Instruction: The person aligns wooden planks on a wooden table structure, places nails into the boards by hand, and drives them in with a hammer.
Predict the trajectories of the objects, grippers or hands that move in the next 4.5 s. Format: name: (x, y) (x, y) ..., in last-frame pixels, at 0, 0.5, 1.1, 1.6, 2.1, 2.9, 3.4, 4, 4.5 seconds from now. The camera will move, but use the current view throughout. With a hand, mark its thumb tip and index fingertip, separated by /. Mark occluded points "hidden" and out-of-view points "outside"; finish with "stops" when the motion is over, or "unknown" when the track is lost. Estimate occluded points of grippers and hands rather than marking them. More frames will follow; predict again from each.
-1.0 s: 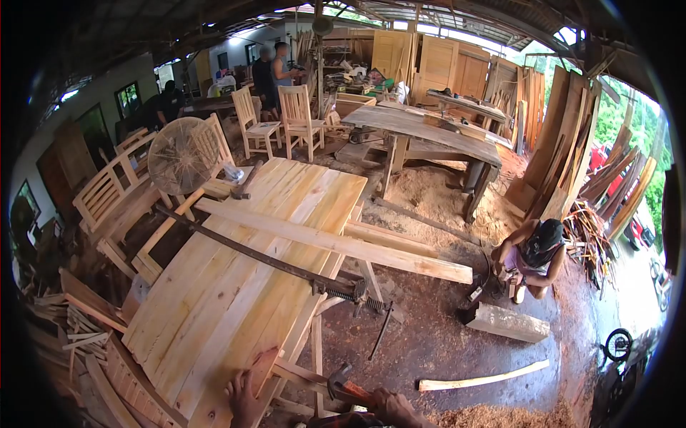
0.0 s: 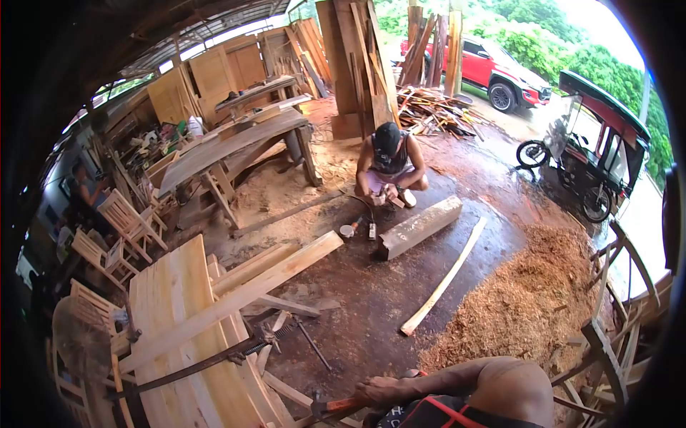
claw hammer with orange and black handle: hidden hidden (349, 402) outside outside outside outside outside outside

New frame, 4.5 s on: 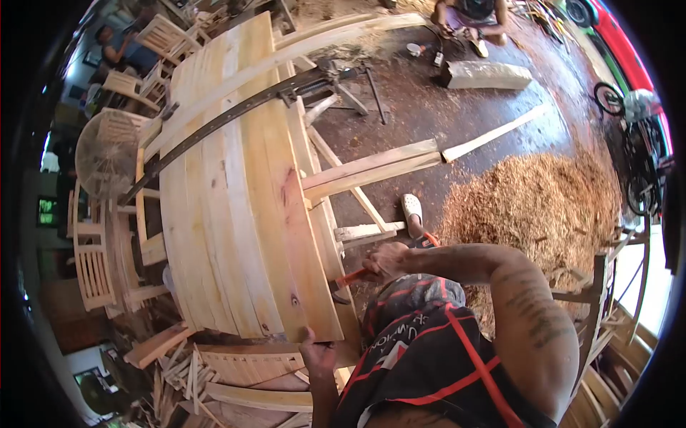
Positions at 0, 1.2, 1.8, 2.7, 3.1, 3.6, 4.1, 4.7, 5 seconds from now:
claw hammer with orange and black handle: (367, 271) (466, 192) (467, 151) (439, 132) (438, 133) (437, 133) (435, 134) (446, 138) (451, 144)
left hand: (304, 327)/(312, 320) (330, 208)/(320, 203) (341, 195)/(338, 193) (359, 143)/(355, 148) (360, 149)/(357, 151) (363, 157)/(360, 161) (361, 141)/(357, 146) stops
right hand: (365, 276)/(372, 264) (470, 198)/(479, 196) (462, 155)/(470, 170) (426, 139)/(432, 143) (425, 136)/(427, 138) (427, 139)/(436, 147) (424, 139)/(423, 146) (434, 143)/(432, 147) (436, 150)/(438, 156)

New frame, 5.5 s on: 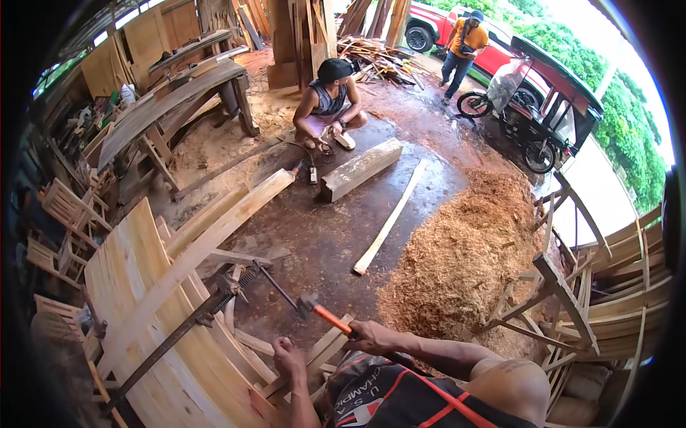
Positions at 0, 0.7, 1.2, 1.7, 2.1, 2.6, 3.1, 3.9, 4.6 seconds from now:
claw hammer with orange and black handle: (345, 328) (295, 395) (283, 393) (284, 392) (286, 392) (288, 389) (283, 393) stops
left hand: (286, 341)/(285, 342) outside outside (225, 426)/(224, 424) (229, 425)/(226, 423) (230, 424)/(222, 423) (223, 426)/(224, 422) outside (227, 422)/(219, 421)
right hand: (350, 347)/(354, 338) (307, 396)/(300, 387) (287, 394)/(280, 381) stops

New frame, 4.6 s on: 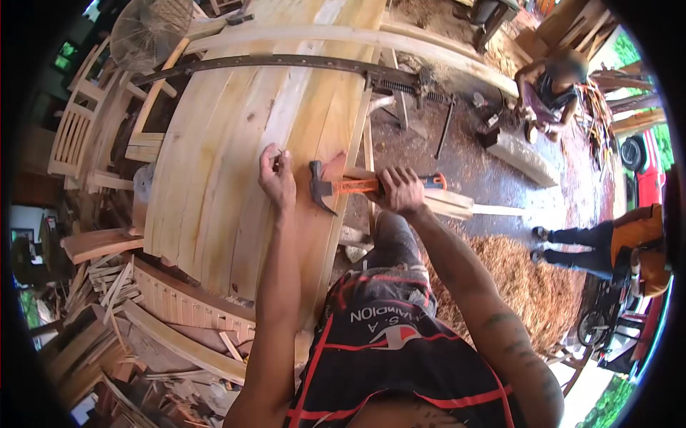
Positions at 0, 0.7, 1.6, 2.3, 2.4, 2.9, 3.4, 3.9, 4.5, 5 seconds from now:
claw hammer with orange and black handle: (370, 185) (370, 185) (391, 207) (374, 268) (374, 269) (375, 281) (365, 284) (366, 272) (356, 296) (352, 296)
left hand: (285, 153)/(276, 146) (273, 156)/(269, 149) (264, 313)/(279, 308) (265, 308)/(277, 297) (271, 300)/(282, 291) (311, 250)/(317, 247) (299, 259)/(309, 254) (263, 313)/(283, 306) (263, 314)/(287, 311) (259, 314)/(287, 313)
right hand: (369, 192)/(382, 177) (369, 192)/(382, 177) (390, 212)/(404, 201) (371, 276)/(378, 268) (371, 281)/(372, 273) (377, 290)/(382, 280) (368, 295)/(367, 284) (375, 282)/(377, 273) (354, 298)/(358, 288) (355, 293)/(362, 287)

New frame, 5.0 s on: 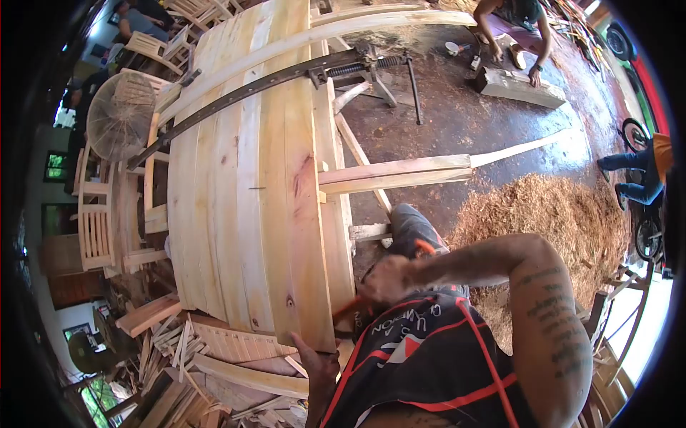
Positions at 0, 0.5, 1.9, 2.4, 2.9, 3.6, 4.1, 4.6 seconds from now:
claw hammer with orange and black handle: (370, 293) (361, 299) (375, 263) (452, 229) (438, 248) (494, 240) (512, 249) (505, 232)
left hand: (289, 333)/(317, 325) (288, 333)/(316, 321) (293, 332)/(319, 324) (303, 322)/(326, 319) (317, 300)/(318, 319) (387, 143)/(380, 141) (391, 153)/(379, 163) (393, 149)/(381, 160)
right hand: (371, 289)/(377, 281) (360, 301)/(360, 289) (377, 269)/(385, 259) (452, 243)/(461, 240) (445, 259)/(451, 248) (497, 251)/(504, 244) (516, 265)/(519, 259) (508, 249)/(515, 246)

